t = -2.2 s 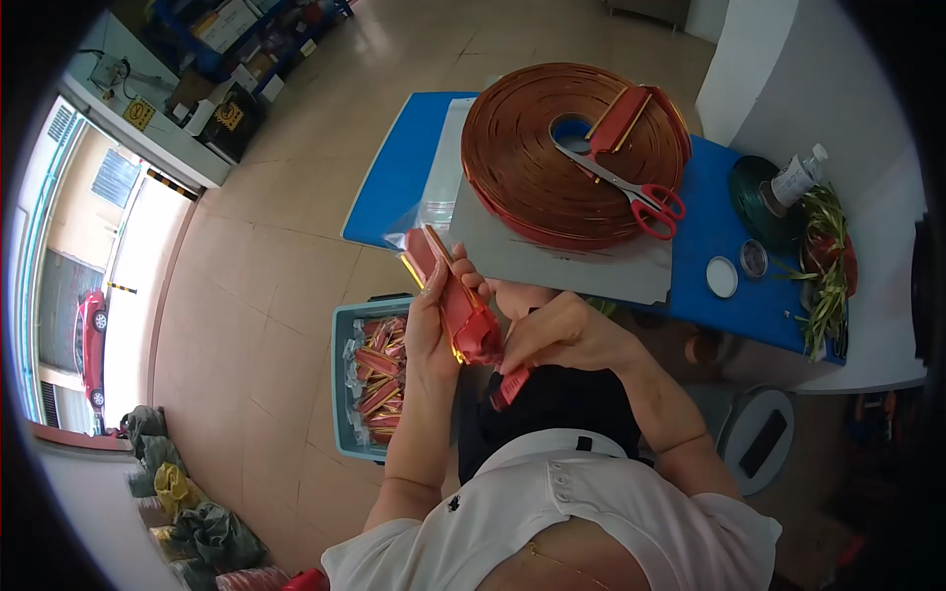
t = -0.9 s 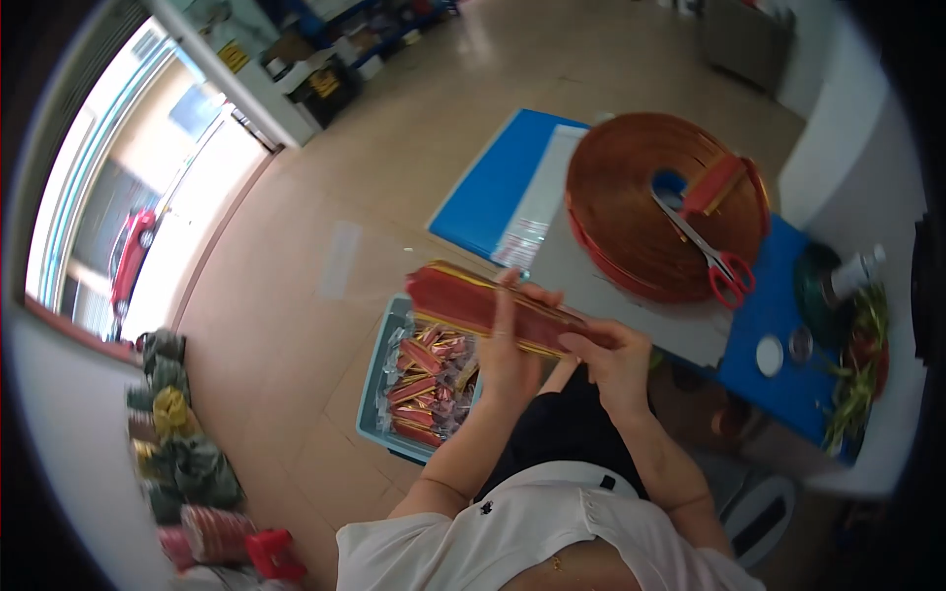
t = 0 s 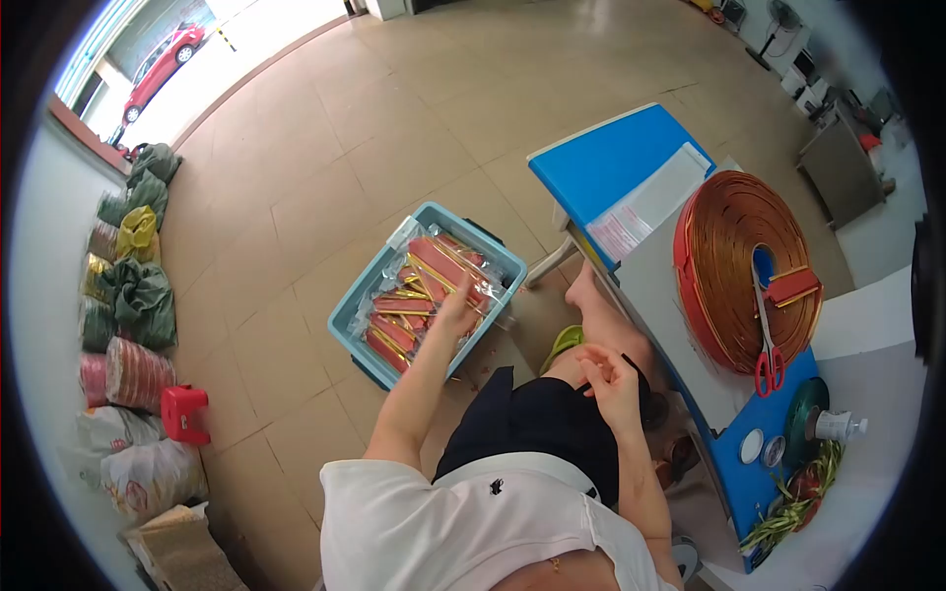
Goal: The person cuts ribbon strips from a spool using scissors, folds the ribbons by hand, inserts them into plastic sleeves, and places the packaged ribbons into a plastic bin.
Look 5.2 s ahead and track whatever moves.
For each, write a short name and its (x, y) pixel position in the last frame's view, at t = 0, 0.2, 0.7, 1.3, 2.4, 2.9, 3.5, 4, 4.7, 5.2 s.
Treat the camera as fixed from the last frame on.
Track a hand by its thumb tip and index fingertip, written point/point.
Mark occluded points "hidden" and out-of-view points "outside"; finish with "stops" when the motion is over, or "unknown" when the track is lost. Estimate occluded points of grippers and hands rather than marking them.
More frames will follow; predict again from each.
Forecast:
red-handled scissors: (767, 347) (767, 347) (771, 336) (825, 432) (785, 430) (703, 452) (702, 439) (864, 408) stops
red gold-edged ribbon strip: hidden hidden hidden hidden (695, 409) (636, 354) (632, 385) (734, 266) (766, 368) (671, 223)
left hand: (463, 273)/(476, 274) (449, 274)/(448, 277) (717, 371)/(745, 363) (760, 378)/(770, 379) (474, 297)/(473, 282) (642, 348)/(643, 346) (640, 378)/(640, 374) (769, 204)/(769, 195) (757, 406)/(746, 394) outside/(670, 38)
right hand: (586, 362)/(587, 348) (651, 379)/(652, 375) (762, 362)/(782, 341) (816, 419)/(835, 403) (742, 406)/(754, 410) (657, 471)/(654, 441) (650, 459)/(642, 437) (748, 322)/(751, 303) (811, 335)/(802, 295) (669, 409)/(670, 397)

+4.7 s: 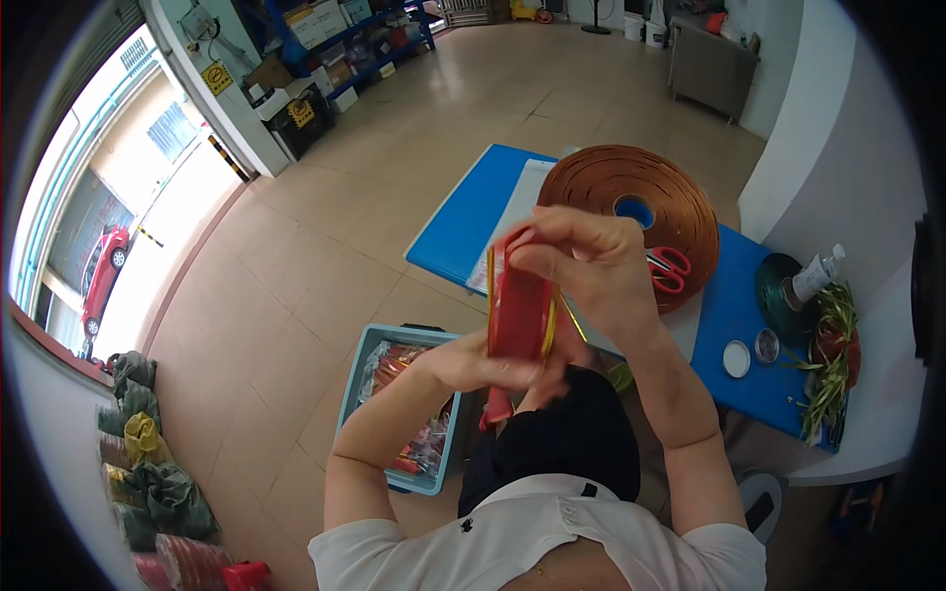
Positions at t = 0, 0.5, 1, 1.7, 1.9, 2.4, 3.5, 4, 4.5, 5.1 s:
red gold-edged ribbon strip: (519, 310) (397, 269) (523, 287) (329, 237) (339, 231) (479, 270) (531, 295) (528, 290) (534, 322) (532, 319)
left hand: (532, 342)/(559, 335) (323, 139)/(359, 150) (554, 347)/(568, 322) (268, 144)/(295, 131) (256, 113)/(290, 103) (430, 286)/(505, 242) (526, 370)/(587, 321) (550, 365)/(565, 347) (539, 399)/(573, 379) (541, 403)/(566, 370)
right hand: (518, 263)/(511, 240) (501, 383)/(497, 374) (510, 206)/(533, 163) (441, 367)/(446, 307) (422, 366)/(415, 328) (488, 223)/(497, 209) (548, 243)/(554, 221) (556, 259)/(551, 225) (572, 290)/(555, 253) (565, 294)/(560, 279)

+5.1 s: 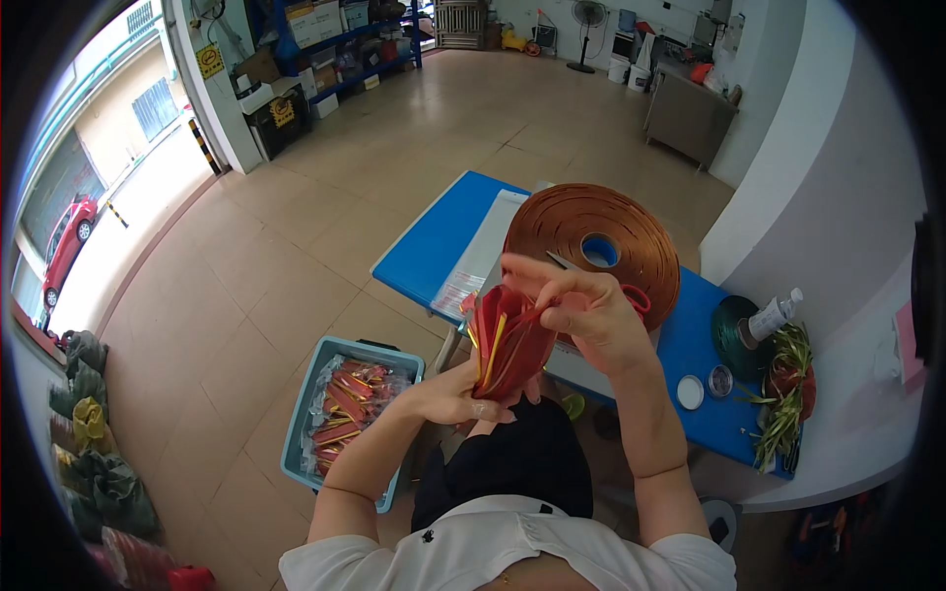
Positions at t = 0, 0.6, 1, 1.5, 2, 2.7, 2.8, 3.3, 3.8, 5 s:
red gold-edged ribbon strip: (508, 341) (502, 400) (520, 402) (497, 321) (517, 373) (544, 325) (545, 318) (520, 385) (520, 392) (520, 369)
clear plastic sleeve: hidden hidden hidden hidden (492, 262) (503, 234) (532, 263) (450, 293) (470, 303) (466, 318)
left hand: (511, 421)/(534, 392) (485, 350)/(555, 366) (533, 351)/(542, 347) (488, 312)/(489, 302) (505, 336)/(506, 308) (483, 265)/(492, 249) (494, 305)/(511, 286) (456, 320)/(471, 322) (503, 346)/(499, 329) (480, 338)/(487, 331)
right hand: (544, 320)/(540, 305) (570, 332)/(563, 319) (586, 334)/(579, 321) (535, 316)/(506, 291) (522, 357)/(520, 357) (557, 311)/(550, 325) (555, 297)/(548, 309) (525, 364)/(522, 358) (522, 369)/(523, 368) (527, 362)/(546, 317)

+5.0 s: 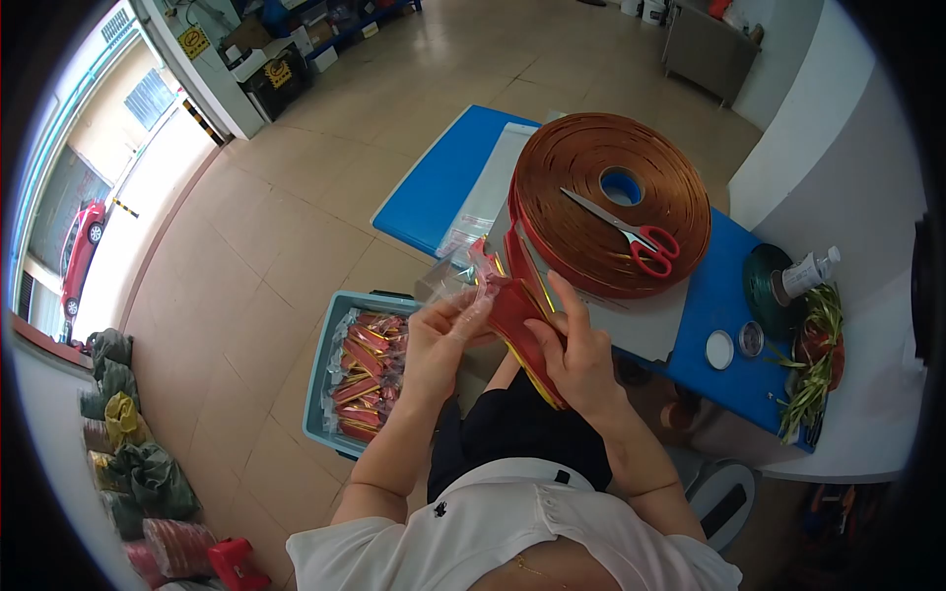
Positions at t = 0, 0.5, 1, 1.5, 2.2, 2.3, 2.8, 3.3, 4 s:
red gold-edged ribbon strip: (526, 335) (524, 351) (527, 348) (503, 308) (495, 287) (491, 292) (476, 300) (430, 297) (417, 305)
clear plastic sleeve: (458, 278) (471, 277) (467, 265) (410, 229) (451, 209) (449, 208) (444, 244) (360, 274) (375, 292)
left hand: (477, 300)/(488, 290) (511, 313)/(504, 285) (499, 314)/(504, 301) (450, 257)/(462, 256) (510, 311)/(507, 291) (503, 284)/(520, 255) (458, 252)/(480, 244) (411, 269)/(438, 233) (418, 289)/(443, 252)
right hand: (535, 327)/(556, 273) (533, 330)/(564, 274) (531, 331)/(561, 274) outside (517, 323)/(504, 328) (514, 321)/(503, 330) (537, 392)/(537, 388) (532, 324)/(531, 298) (502, 323)/(504, 306)

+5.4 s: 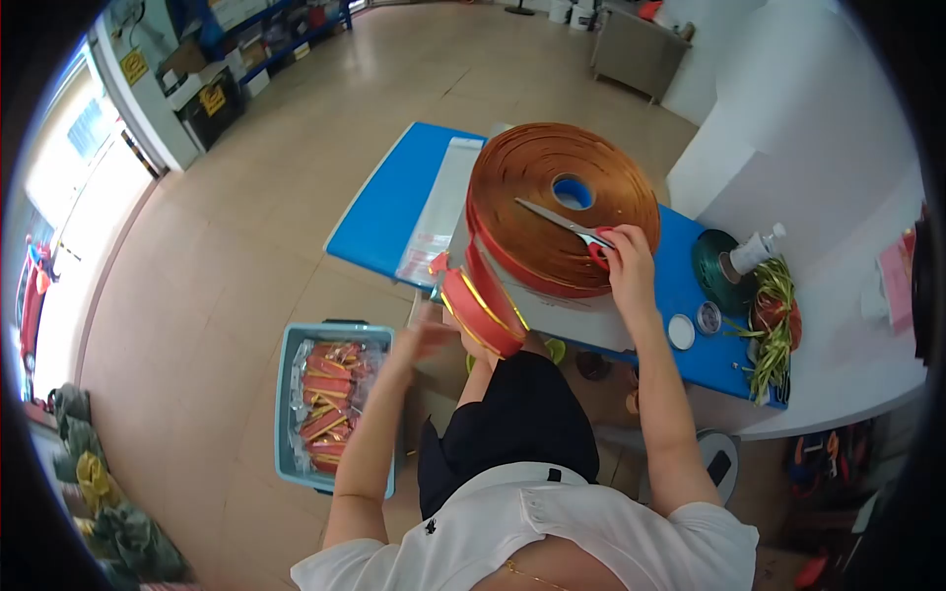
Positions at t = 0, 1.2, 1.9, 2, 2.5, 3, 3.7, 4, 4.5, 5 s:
red-handled scissors: (585, 235) (634, 334) (600, 366) (600, 365) (597, 348) (613, 348) (644, 287) stops
red gold-edged ribbon strip: (482, 307) (449, 452) (413, 282) (417, 265) (488, 327) (487, 340) (414, 284) (389, 287) (505, 320) (373, 203)
left hand: (425, 311)/(439, 325) (233, 455)/(233, 456) (430, 232)/(415, 223) (435, 218)/(423, 216) (515, 308)/(510, 310) (513, 313)/(511, 313) (360, 137)/(404, 136) (351, 170)/(383, 159) (430, 295)/(438, 259) (401, 155)/(428, 189)
right hand: (608, 250)/(610, 236) (597, 337)/(607, 332) (572, 387)/(576, 371) (569, 389)/(575, 368) (581, 382)/(555, 367) (578, 368)/(569, 350) (483, 382)/(451, 347) (432, 323)/(419, 279) (569, 283)/(563, 271) (427, 384)/(401, 329)

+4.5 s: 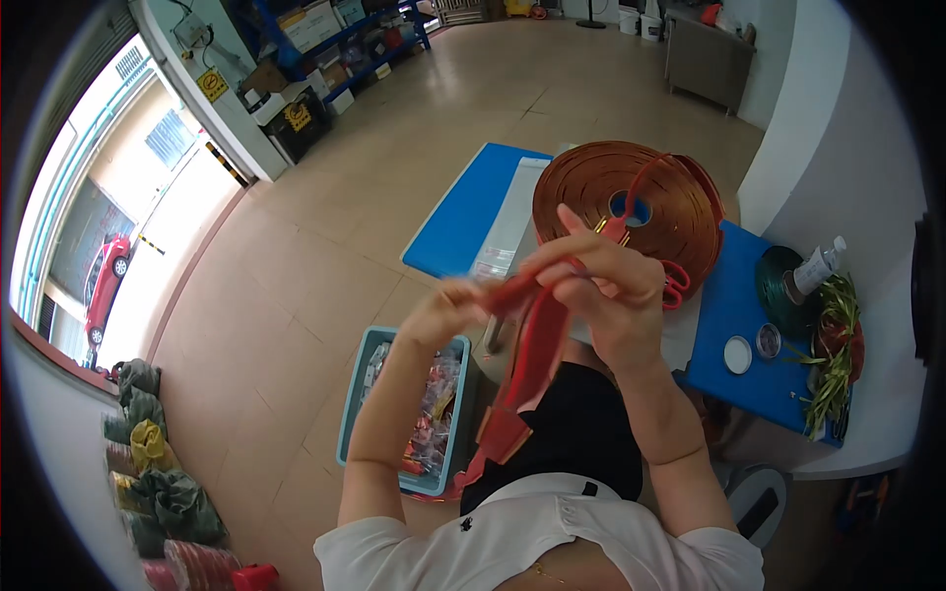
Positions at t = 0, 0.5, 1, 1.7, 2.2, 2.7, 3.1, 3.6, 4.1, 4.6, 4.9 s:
red gold-edged ribbon strip: (535, 325) (419, 223) (451, 266) (316, 233) (328, 240) (494, 276) (345, 249) (504, 291) (529, 315) (541, 352) (533, 320)
left hand: (470, 299)/(481, 269) (427, 183)/(447, 210) (401, 230)/(470, 226) (279, 146)/(305, 148) (277, 142)/(298, 145) (517, 328)/(543, 305) (294, 170)/(320, 147) (494, 325)/(560, 308) (529, 379)/(561, 360) (538, 342)/(557, 343) (545, 349)/(523, 334)
right hand: (546, 284)/(541, 275) (457, 373)/(445, 327) (494, 302)/(510, 284) (440, 386)/(446, 322) (467, 379)/(460, 366) (491, 205)/(493, 186) (492, 395)/(480, 382) (510, 218)/(521, 204) (543, 253)/(543, 224) (578, 291)/(531, 245) (544, 308)/(528, 305)

